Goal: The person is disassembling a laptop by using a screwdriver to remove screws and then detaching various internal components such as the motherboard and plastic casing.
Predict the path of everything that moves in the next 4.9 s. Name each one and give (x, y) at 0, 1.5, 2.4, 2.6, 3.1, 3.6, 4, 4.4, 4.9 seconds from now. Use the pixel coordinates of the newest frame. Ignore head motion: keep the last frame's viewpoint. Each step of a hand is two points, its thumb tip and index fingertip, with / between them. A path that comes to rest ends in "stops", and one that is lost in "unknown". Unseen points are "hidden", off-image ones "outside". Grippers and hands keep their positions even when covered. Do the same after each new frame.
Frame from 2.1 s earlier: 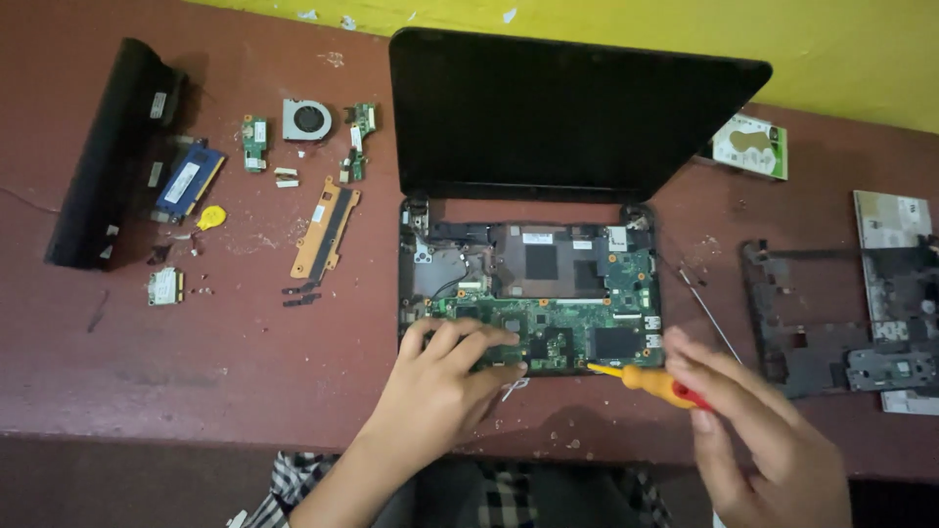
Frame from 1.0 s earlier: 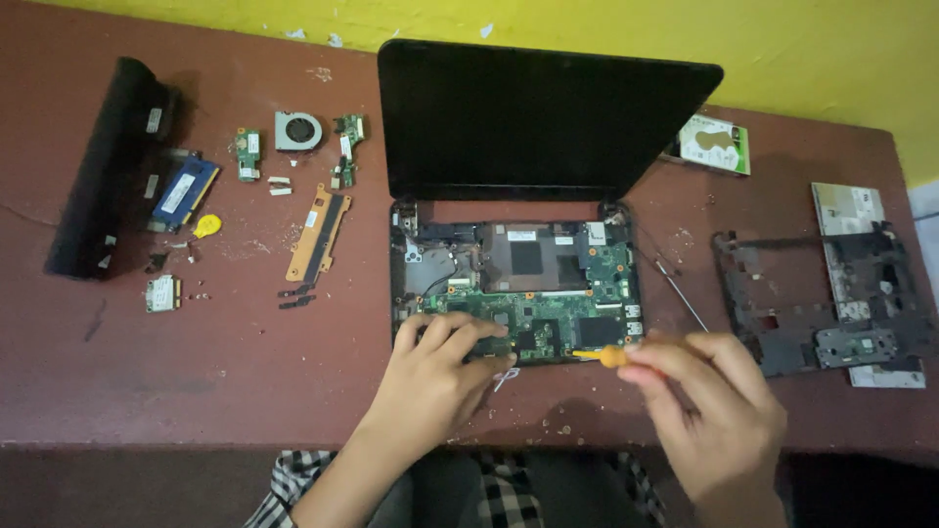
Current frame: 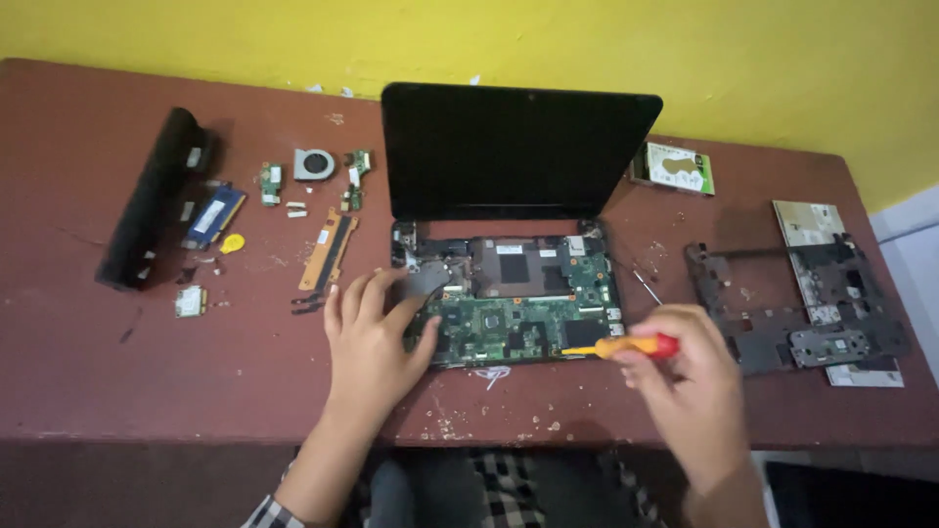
yellow screwdriver with red cap: (624, 348) (631, 293) stops
left hand: (434, 318)/(422, 303) (497, 263)/(489, 260) (270, 289)/(264, 271) (249, 232)/(241, 196) (226, 184)/(281, 152) (237, 211)/(226, 194) (348, 166)/(346, 131) (330, 159)/(338, 143) (213, 226)/(191, 228)
right hand: (626, 351)/(638, 337) (623, 354)/(609, 321) stops

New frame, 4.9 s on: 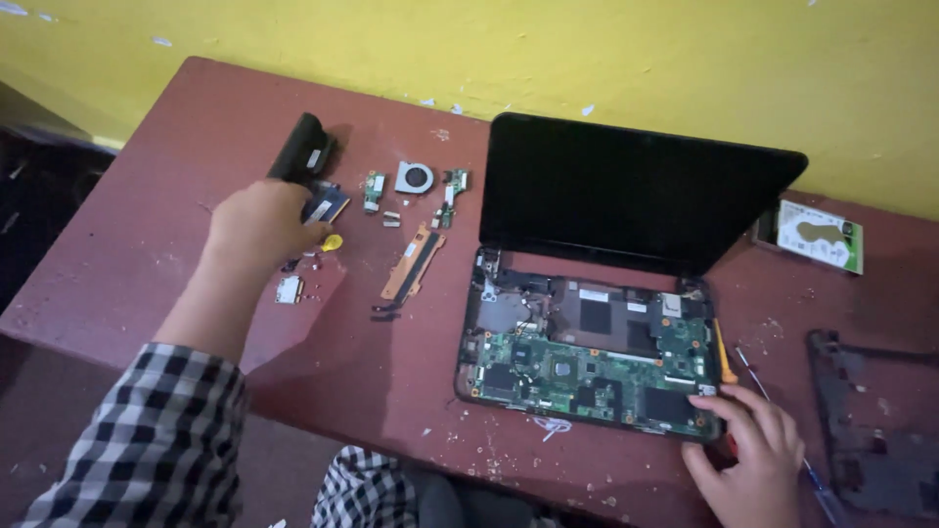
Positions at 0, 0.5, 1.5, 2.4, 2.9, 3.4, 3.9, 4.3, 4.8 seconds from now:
small wireless card with white label: (289, 289) (289, 289) hidden (290, 285) (287, 293) (378, 311) (483, 332) (459, 321) (497, 363)
left hand: (320, 228)/(302, 226) (311, 192)/(315, 204) (315, 222)/(304, 221) (280, 296)/(283, 275) (279, 303)/(287, 279) (334, 308)/(335, 302) (469, 336)/(500, 299) (453, 319)/(465, 309) (498, 359)/(509, 351)
right hand: (697, 442)/(698, 402) (701, 439)/(701, 402) (701, 446)/(704, 398) (702, 439)/(704, 397) (697, 443)/(700, 401) (703, 450)/(693, 401) (514, 370)/(523, 337) (529, 363)/(527, 354) (565, 347)/(552, 345)

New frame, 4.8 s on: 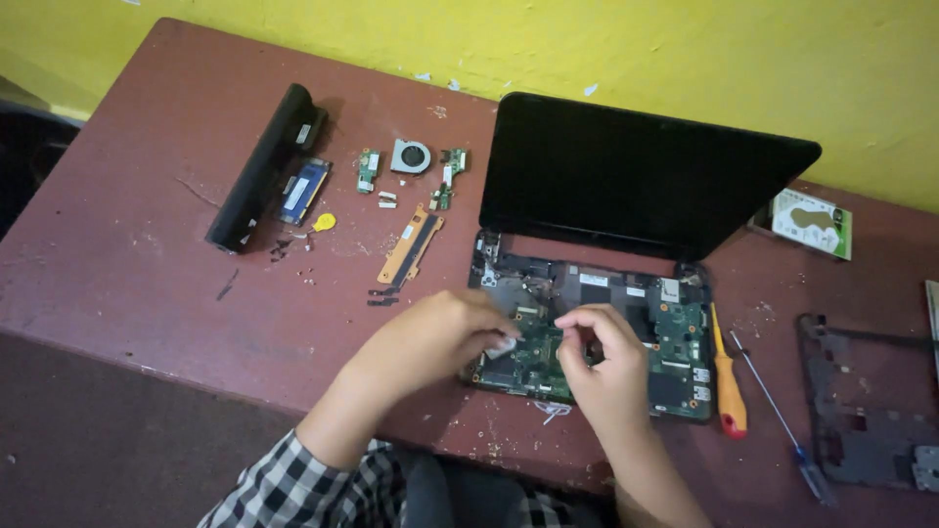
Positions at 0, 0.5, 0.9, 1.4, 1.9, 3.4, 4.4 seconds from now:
small wireless card with white label: (500, 346) (505, 366) (506, 366) (507, 364) (508, 365) hidden (508, 360)
left hand: (503, 343)/(513, 334) (512, 364)/(512, 360) (513, 360)/(515, 357) (517, 357)/(518, 355) (510, 357)/(509, 353) (506, 402)/(513, 355) (290, 277)/(302, 258)
right hand: (569, 330)/(557, 328) (571, 329)/(554, 328) (572, 327)/(554, 328) (570, 327)/(554, 329) (571, 326)/(554, 330) (577, 345)/(575, 326) (780, 449)/(806, 415)

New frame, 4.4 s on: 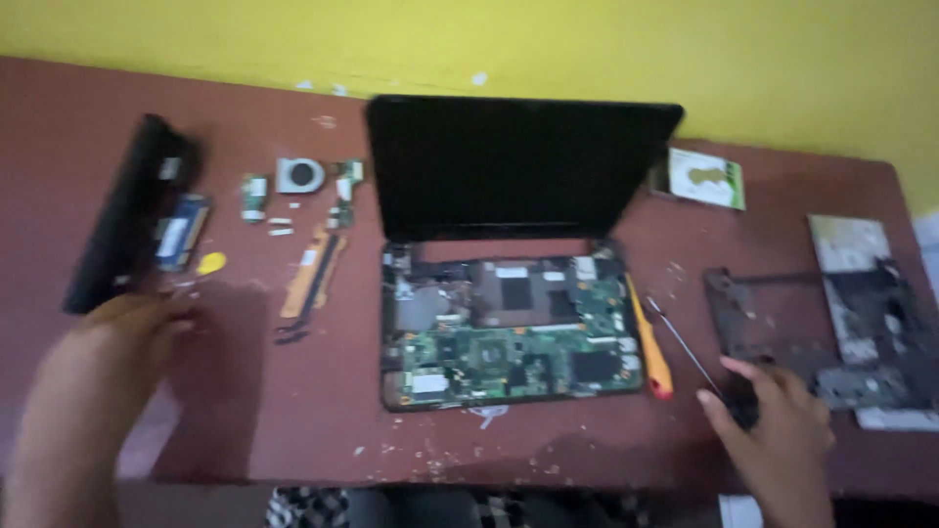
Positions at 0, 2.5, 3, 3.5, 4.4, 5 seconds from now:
yellow screwdriver with red cap: (648, 340) hidden hidden (588, 439) (422, 364) (348, 383)
left hand: (180, 336)/(192, 312) (471, 474)/(460, 465) (455, 458)/(454, 458) (441, 440)/(415, 366) (420, 404)/(413, 384) (425, 409)/(414, 389)

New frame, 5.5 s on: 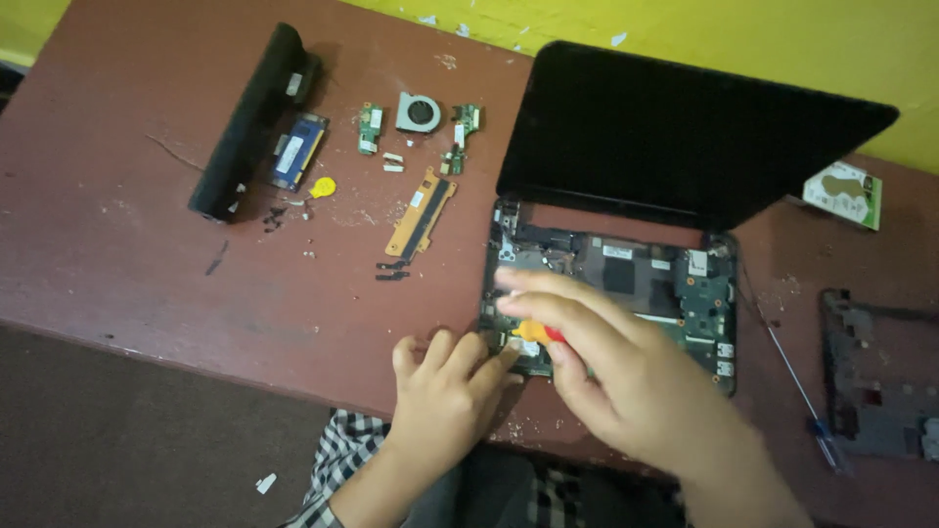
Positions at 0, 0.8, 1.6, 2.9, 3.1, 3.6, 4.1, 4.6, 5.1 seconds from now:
yellow screwdriver with red cap: (534, 331) hidden (536, 333) (549, 325) (550, 324) (542, 331) (535, 349) (811, 335) (830, 388)
left hand: (518, 371)/(511, 349) (521, 376)/(509, 357) (521, 371)/(509, 355) (521, 371)/(504, 347) (521, 370)/(508, 358) (522, 371)/(508, 360) (517, 366)/(507, 347) (532, 387)/(506, 343) (584, 396)/(549, 322)
right hand: (555, 345)/(506, 312) (522, 332)/(534, 329) (547, 346)/(495, 306) (511, 344)/(527, 336) (572, 337)/(513, 307) (551, 342)/(511, 315) (500, 367)/(523, 342) (826, 337)/(865, 325) (866, 420)/(868, 415)

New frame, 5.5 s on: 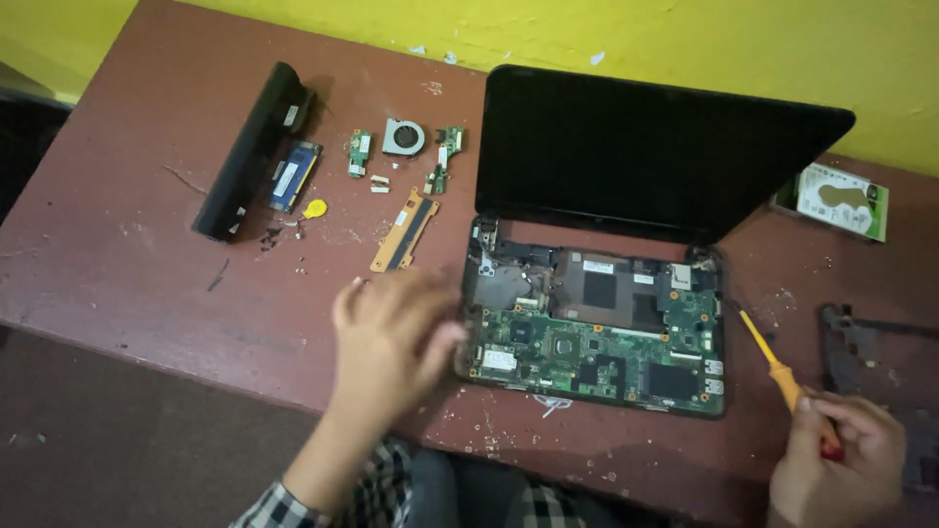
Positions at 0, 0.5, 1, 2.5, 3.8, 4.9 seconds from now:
yellow screwdriver with red cap: (789, 387) (784, 388) (734, 402) stops
copper heatsink with black heat pipe: (405, 230) (410, 225) (455, 281) (553, 345) (540, 338) (541, 339)
left hand: (460, 329)/(449, 294) (406, 251)/(392, 224) (429, 282)/(431, 289) (496, 339)/(506, 331) (484, 324)/(500, 313) (496, 327)/(504, 321)
right hand: (808, 396)/(818, 408) (795, 393)/(800, 402) (794, 402)/(793, 401) (587, 375)/(594, 338) (578, 368)/(587, 323) (578, 368)/(588, 327)

